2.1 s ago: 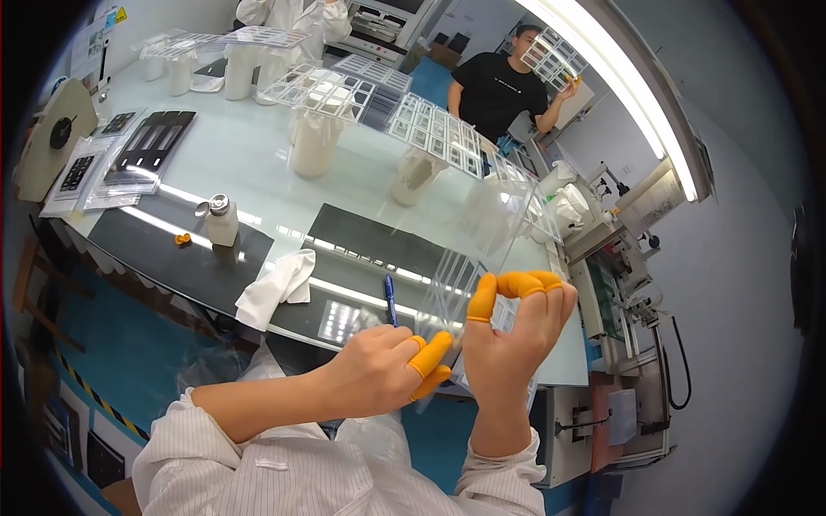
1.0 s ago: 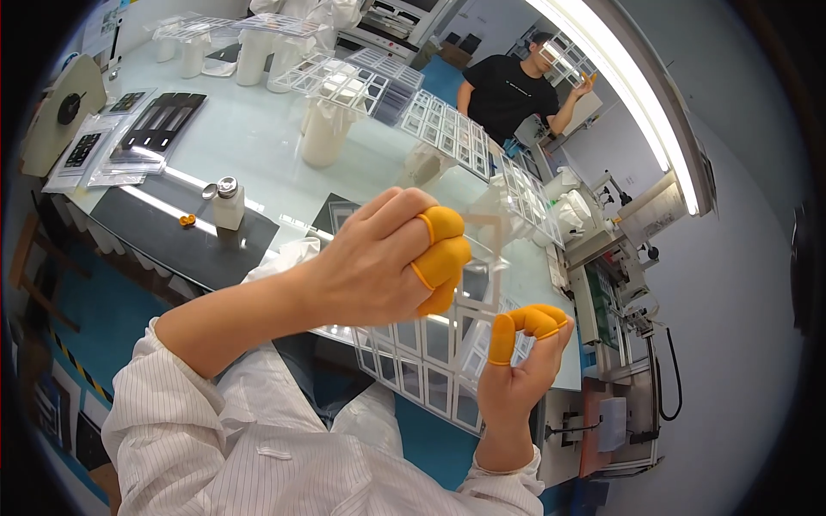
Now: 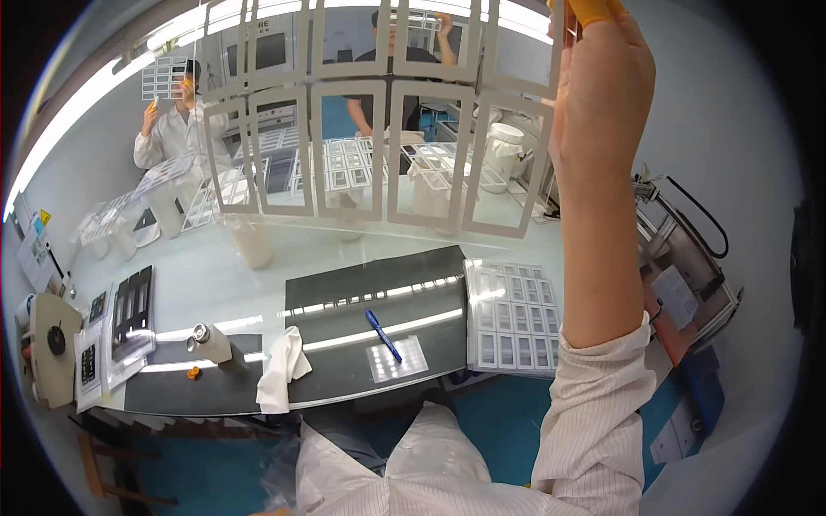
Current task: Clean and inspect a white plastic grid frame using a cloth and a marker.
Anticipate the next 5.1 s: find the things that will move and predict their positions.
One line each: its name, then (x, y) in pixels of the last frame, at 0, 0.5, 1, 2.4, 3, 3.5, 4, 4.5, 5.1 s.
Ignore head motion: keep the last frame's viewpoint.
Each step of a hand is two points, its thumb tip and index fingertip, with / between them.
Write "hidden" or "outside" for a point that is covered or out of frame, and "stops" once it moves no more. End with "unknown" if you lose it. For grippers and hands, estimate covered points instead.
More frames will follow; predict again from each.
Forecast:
clear sheet with white grid frames: (368, 64) (305, 24) (283, 42) (341, 95) (331, 141) (307, 152) (309, 109) (225, 84) (208, 95)
white cleaning cloth: (283, 368) (283, 368) (283, 368) (283, 368) (277, 356) (213, 370) (176, 376) (289, 323) (362, 343)
left hand: (270, 490)/(272, 503) (276, 485)/(276, 497) (286, 491)/(284, 500) (315, 501)/(311, 500) (282, 363)/(279, 364) (185, 347)/(187, 337) (197, 347)/(198, 335) (278, 308)/(298, 278) (328, 341)/(352, 313)

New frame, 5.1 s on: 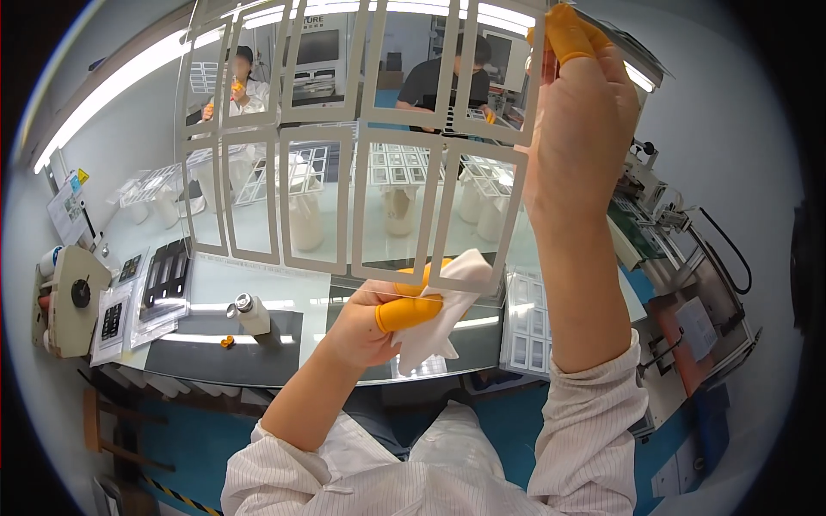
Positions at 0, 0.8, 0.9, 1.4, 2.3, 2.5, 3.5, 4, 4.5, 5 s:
clear sheet with white grid frames: (342, 77) (307, 115) (318, 106) (356, 114) (377, 124) (366, 142) (414, 155) (412, 170) (405, 229) (401, 235)
white cleaning cloth: (441, 310) (463, 280) (456, 286) (452, 195) (504, 246) (498, 142) (537, 265) (483, 347) (366, 326) (427, 283)
left hand: (410, 305)/(435, 283) (437, 266)/(458, 253) (422, 307)/(452, 270) (432, 282)/(440, 229) (472, 296)/(477, 267) (434, 243)/(481, 169) (484, 335)/(487, 300) (432, 398)/(454, 356) (355, 365)/(359, 322) (410, 340)/(422, 290)
right hand: (566, 36)/(550, 19) (568, 77)/(551, 45) (598, 80)/(576, 50) (618, 108)/(601, 72) (600, 132)/(603, 106) (586, 151)/(598, 127) (633, 152)/(618, 133) (602, 161)/(597, 148) (575, 243)/(583, 228) (583, 253)/(591, 231)

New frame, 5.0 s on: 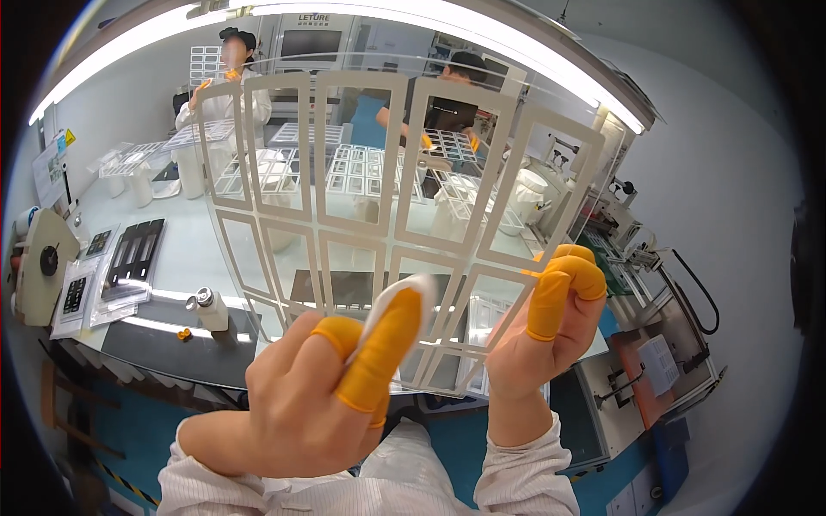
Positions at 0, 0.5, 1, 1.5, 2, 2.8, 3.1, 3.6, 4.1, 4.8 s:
clear sheet with white grid frames: (368, 252) (370, 261) (362, 270) (367, 272) (362, 271) (401, 256) (411, 255) (437, 245) (449, 227) (512, 185)
white cleaning cloth: (390, 299) (472, 133) (500, 123) (227, 155) (202, 174) (173, 212) (224, 231) (269, 250) (279, 217) (323, 270)
left hand: (366, 360)/(383, 312) (407, 230)/(453, 165) (446, 211)/(449, 162) (182, 267)/(196, 206) (187, 276)/(180, 214) (167, 270)/(161, 238) (212, 278)/(212, 247) (252, 316)/(249, 271) (259, 293)/(259, 238) (299, 325)/(306, 286)
right hand: (554, 290)/(563, 269) (556, 303)/(561, 279) (525, 304)/(541, 287) (559, 282)/(565, 272) (546, 296)/(555, 280) (589, 282)/(591, 259) (602, 280)/(605, 255) (609, 267)/(610, 243) (623, 247)/(617, 227) (679, 211)/(664, 197)

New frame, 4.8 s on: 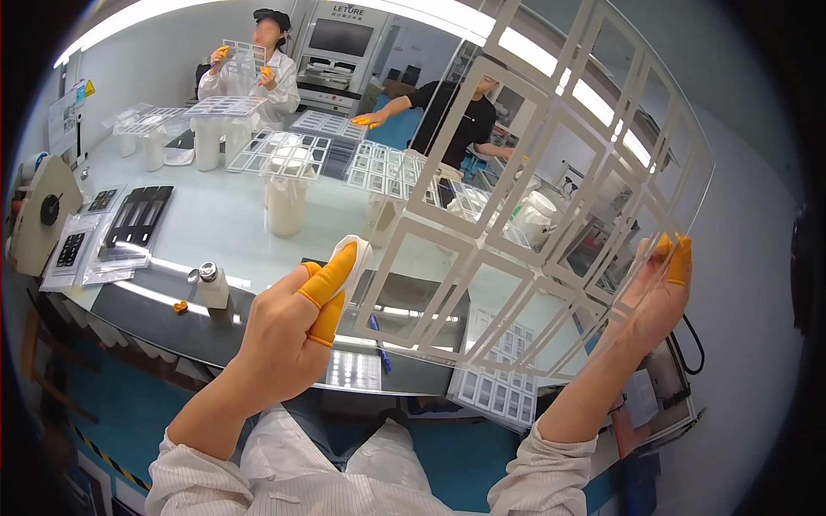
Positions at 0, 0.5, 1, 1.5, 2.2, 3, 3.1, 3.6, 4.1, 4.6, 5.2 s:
clear sheet with white grid frames: (542, 206) (564, 172) (562, 165) (564, 164) (574, 151) (615, 175) (611, 178) (600, 164) (599, 164) (576, 177) (576, 127)
white cleaning cloth: (357, 261) (395, 289) (414, 302) (346, 281) (325, 237) (449, 156) (447, 197) (393, 301) (363, 243) (374, 300) (408, 270)
left hand: (324, 312)/(338, 273) (359, 343)/(358, 340) (381, 353)/(378, 349) (315, 261)/(365, 226) (316, 262)/(350, 177) (416, 232)/(468, 177) (407, 262)/(456, 216) (354, 341)/(359, 314) (332, 258)/(377, 184) (370, 272)/(401, 249) (423, 242)/(433, 204)
right hand: (688, 252)/(676, 238) (697, 228)/(682, 218) (698, 215)/(682, 210) (697, 217)/(683, 211) (705, 212)/(693, 209) (741, 216)/(726, 196) (741, 215)/(728, 202) (722, 204)/(707, 193) (719, 207)/(703, 193) (709, 204)/(698, 200) (644, 213)/(629, 198)

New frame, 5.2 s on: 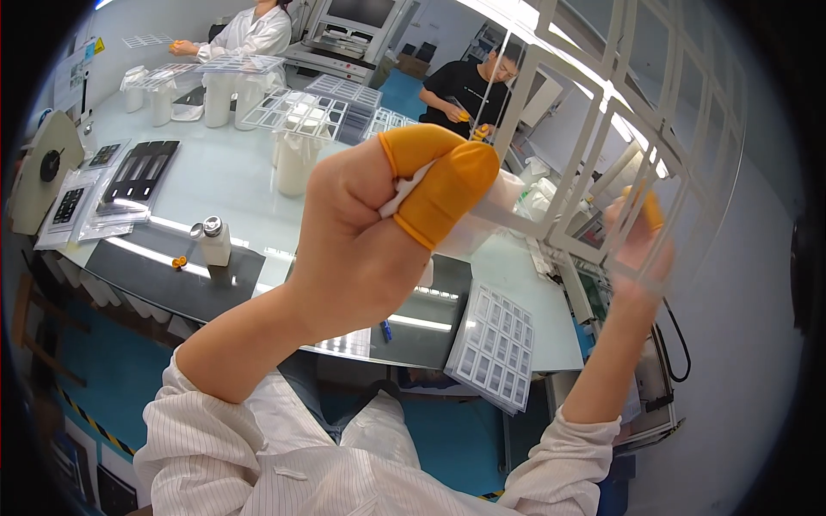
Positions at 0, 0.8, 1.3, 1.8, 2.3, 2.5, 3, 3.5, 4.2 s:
clear sheet with white grid frames: (626, 110) (648, 118) (657, 119) (660, 116) (654, 113) (655, 123) (642, 127) (643, 127) (646, 139)
white cleaning cloth: (458, 219) (506, 237) (508, 216) (511, 213) (501, 224) (488, 242) (490, 151) (425, 207) (449, 261)
left hand: (480, 191)/(485, 159) (466, 218)/(498, 173) (455, 271)/(513, 221) (464, 264)/(513, 223) (481, 255)/(472, 232) (448, 286)/(500, 242) (436, 196)/(487, 161) (397, 242)/(427, 189) (424, 270)/(460, 235)
right hand: (654, 205)/(641, 189) (592, 248)/(596, 224) (588, 261)/(603, 240) (589, 264)/(604, 241) (590, 267)/(591, 245) (586, 266)/(588, 247) (578, 278)/(582, 256) (584, 269)/(589, 250) (566, 281)/(573, 255)

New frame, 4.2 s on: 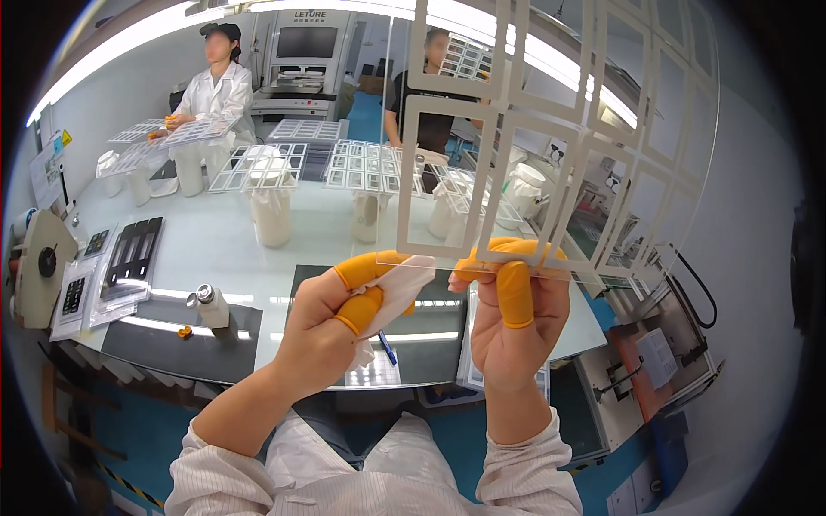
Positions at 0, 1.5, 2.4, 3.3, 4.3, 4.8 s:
clear sheet with white grid frames: (574, 97) (517, 158) (491, 170) (474, 153) (484, 155) (477, 159)
white cleaning cloth: (398, 290) (367, 344) (344, 345) (417, 231) (417, 242) (425, 265)
left hand: (375, 304)/(402, 261) (375, 334)/(382, 315) (323, 322)/(339, 307) (397, 298)/(404, 255) (417, 289)/(388, 257) (404, 316)/(377, 330)
right hand: (518, 288)/(522, 256) (444, 338)/(443, 309) (663, 255)/(650, 225) (652, 257)/(647, 228) (653, 263)/(646, 226) (647, 258)/(640, 227)

